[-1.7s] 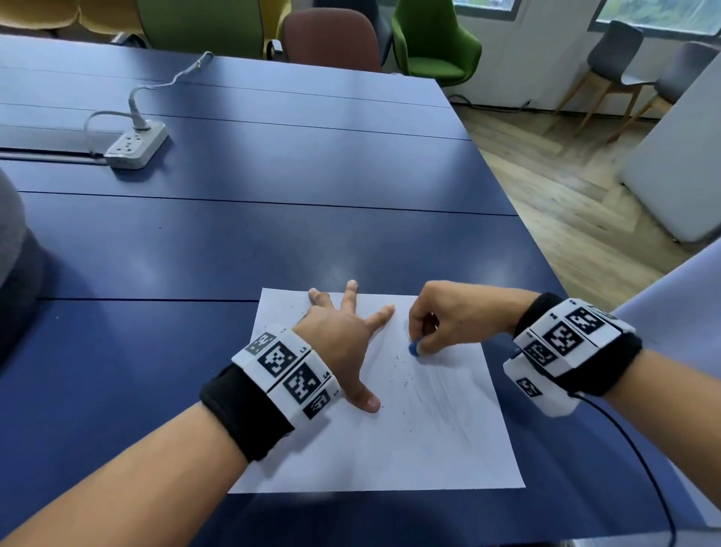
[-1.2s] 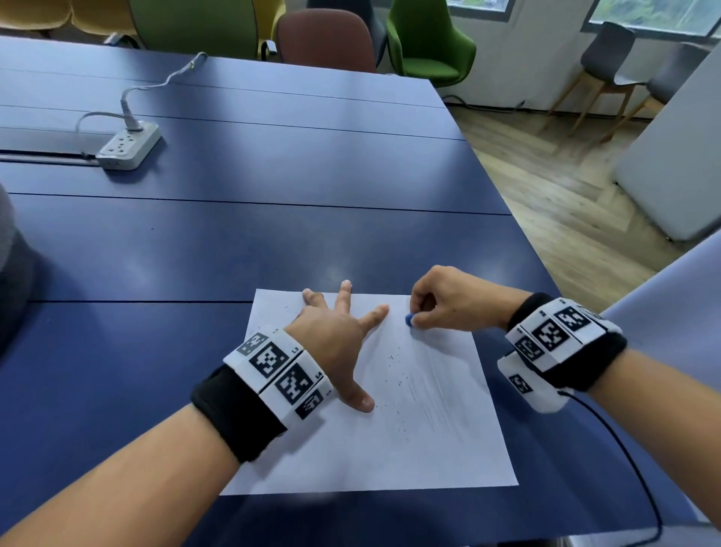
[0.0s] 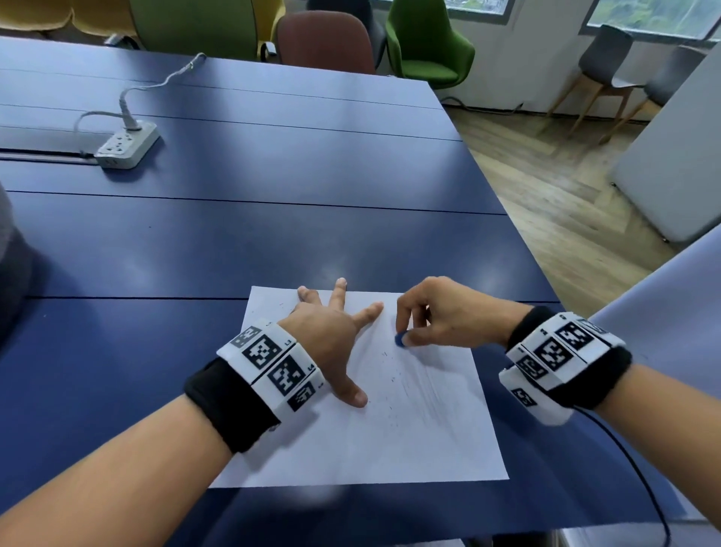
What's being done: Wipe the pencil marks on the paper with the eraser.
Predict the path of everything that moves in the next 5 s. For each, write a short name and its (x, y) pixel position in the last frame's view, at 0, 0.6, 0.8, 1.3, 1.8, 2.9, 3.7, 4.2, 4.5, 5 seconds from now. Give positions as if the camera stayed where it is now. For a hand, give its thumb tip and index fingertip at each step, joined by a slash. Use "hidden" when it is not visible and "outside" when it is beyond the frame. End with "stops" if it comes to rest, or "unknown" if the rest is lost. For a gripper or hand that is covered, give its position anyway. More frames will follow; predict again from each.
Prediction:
blue eraser: (400, 339) (398, 354) (410, 398) (406, 372) (414, 413) (405, 341) (411, 348) (416, 368) (420, 391) (409, 372)
right hand: (399, 344)/(403, 339) (398, 357)/(400, 353) (413, 396)/(408, 394) (412, 374)/(406, 373) (418, 411)/(411, 411) (408, 345)/(408, 342) (413, 349)/(415, 346) (416, 364)/(413, 363) (423, 386)/(419, 387) (417, 373)/(413, 374)

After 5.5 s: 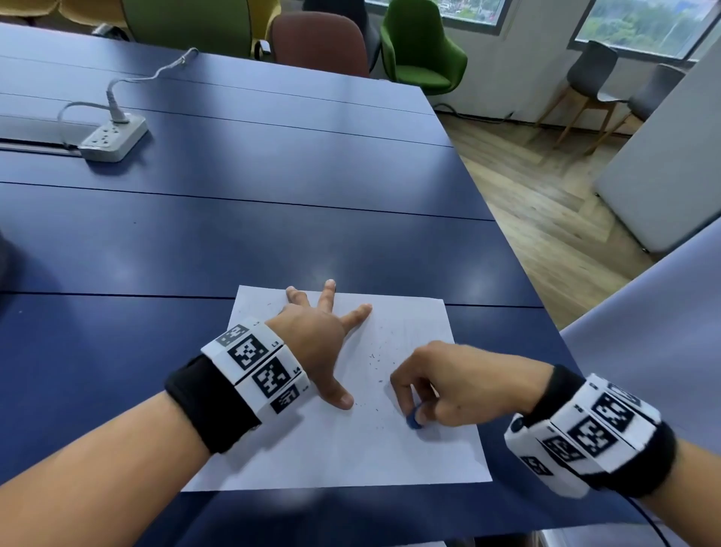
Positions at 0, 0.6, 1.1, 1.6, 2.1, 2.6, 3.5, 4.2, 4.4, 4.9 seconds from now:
blue eraser: (413, 420) (411, 428) (412, 347) (402, 317) (403, 343) (398, 336) (405, 366) (412, 422) (410, 391) (441, 474)
left hand: (349, 409)/(369, 302) (349, 408)/(368, 300) (341, 414)/(374, 309) (365, 425)/(384, 312) (364, 423)/(385, 308) (364, 424)/(386, 307) (363, 422)/(384, 308) (367, 420)/(392, 309) (369, 419)/(392, 309) (416, 441)/(397, 346)
right hand: (419, 409)/(409, 414) (408, 428)/(405, 421) (408, 347)/(414, 343) (398, 321)/(410, 322) (400, 344)/(409, 338) (398, 341)/(408, 336) (414, 375)/(416, 369) (421, 430)/(416, 422) (409, 396)/(416, 393) (443, 485)/(425, 420)

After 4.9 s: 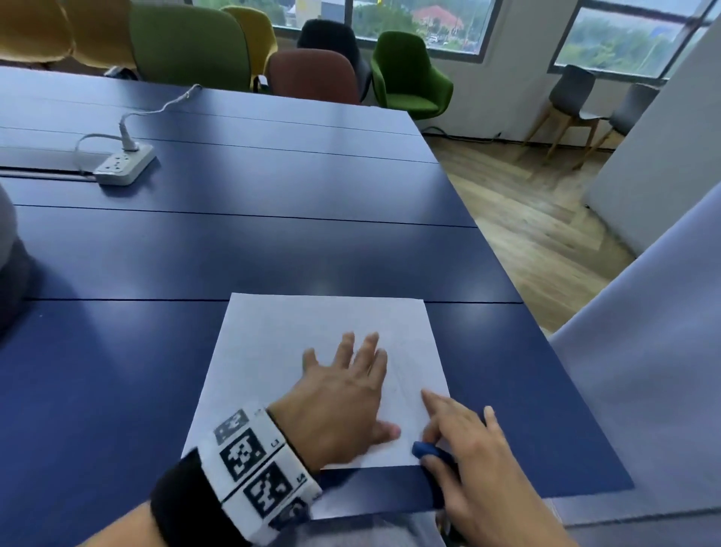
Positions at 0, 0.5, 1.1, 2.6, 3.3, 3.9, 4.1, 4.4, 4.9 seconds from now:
blue eraser: (425, 450) (435, 459) (433, 458) (430, 458) (430, 456) (430, 455) (430, 430) (368, 394) (363, 422)
left hand: (401, 420)/(383, 337) (339, 424)/(294, 357) (356, 417)/(316, 342) (421, 374)/(408, 322) (420, 508)/(418, 413) (352, 439)/(323, 359) (345, 446)/(345, 356) (347, 457)/(359, 348) (346, 460)/(363, 349)
right hand: (425, 457)/(410, 403) (430, 460)/(428, 378) (427, 454)/(426, 378) (424, 459)/(424, 377) (424, 455)/(425, 379) (428, 452)/(428, 381) (427, 430)/(426, 424) (365, 395)/(372, 389) (364, 425)/(370, 419)

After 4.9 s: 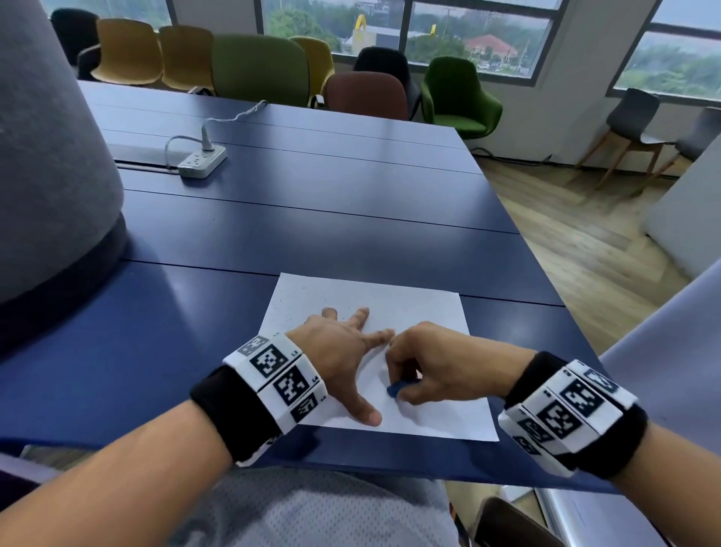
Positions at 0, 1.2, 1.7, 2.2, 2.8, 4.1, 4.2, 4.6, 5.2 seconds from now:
blue eraser: (397, 389) (433, 341) (443, 374) (425, 325) (416, 337) (422, 406) (417, 379) (427, 400) (431, 422)
white sheet of paper: (368, 353) (368, 353) (359, 374) stops
left hand: (378, 422)/(400, 328) (383, 427)/(388, 341) (393, 403)/(380, 348) (392, 410)/(408, 314) (389, 411)/(408, 313) (389, 411)/(410, 312) stops
right hand: (397, 392)/(403, 387) (431, 348)/(438, 346) (436, 376)/(450, 379) (421, 330)/(435, 329) (417, 344)/(427, 339) (421, 410)/(432, 402) (413, 385)/(428, 379) (427, 409)/(437, 400) (433, 427)/(438, 419)

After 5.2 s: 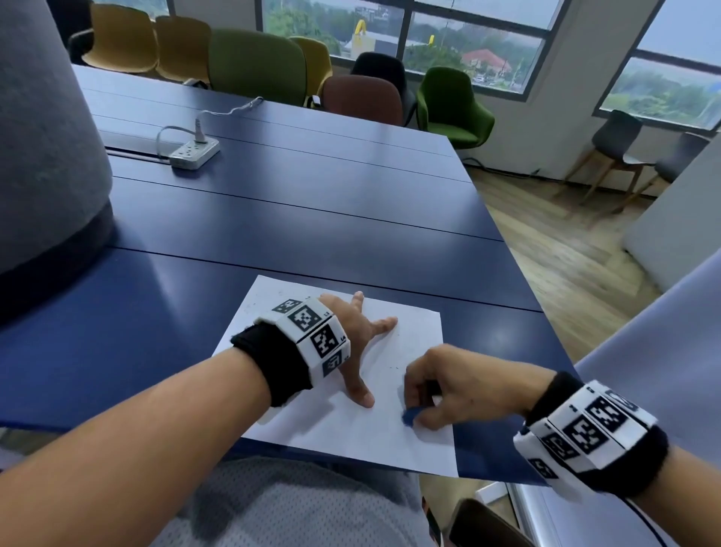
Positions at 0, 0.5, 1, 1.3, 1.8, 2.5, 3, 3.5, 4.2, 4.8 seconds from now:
blue eraser: (410, 416) (404, 373) (404, 334) (409, 325) (410, 348) (414, 350) (401, 330) (406, 354) (410, 354) (414, 357)
right hand: (412, 421)/(417, 413) (402, 381)/(414, 376) (408, 338)/(416, 336) (408, 330)/(418, 328) (409, 351)/(423, 346) (412, 350)/(426, 346) (404, 338)/(410, 333) (406, 359)/(419, 352) (411, 359)/(415, 355) (415, 362)/(423, 360)

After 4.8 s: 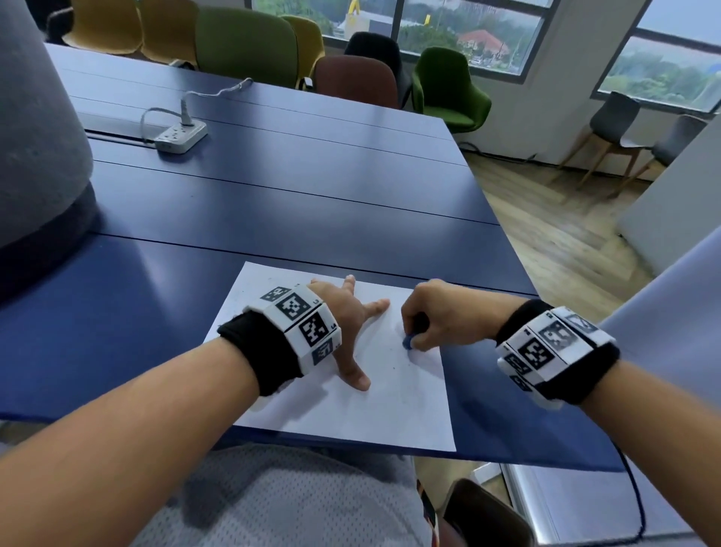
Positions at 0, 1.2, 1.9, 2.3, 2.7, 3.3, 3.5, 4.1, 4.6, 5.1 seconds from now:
blue eraser: (408, 342) (406, 363) (414, 345) (413, 349) (413, 352) (411, 369) (418, 381) (408, 400) (409, 387) (427, 392)
left hand: (369, 390)/(391, 293) (369, 389)/(389, 293) (370, 390)/(389, 294) (369, 390)/(388, 293) (373, 417)/(401, 320) (377, 429)/(412, 322) stops
right hand: (409, 346)/(418, 344) (407, 364)/(407, 364) (414, 349)/(419, 348) (413, 353)/(415, 346) (409, 352)/(417, 348) (407, 371)/(415, 365) (413, 383)/(425, 377) (405, 406)/(416, 402) (405, 391)/(412, 387) (422, 396)/(428, 394)

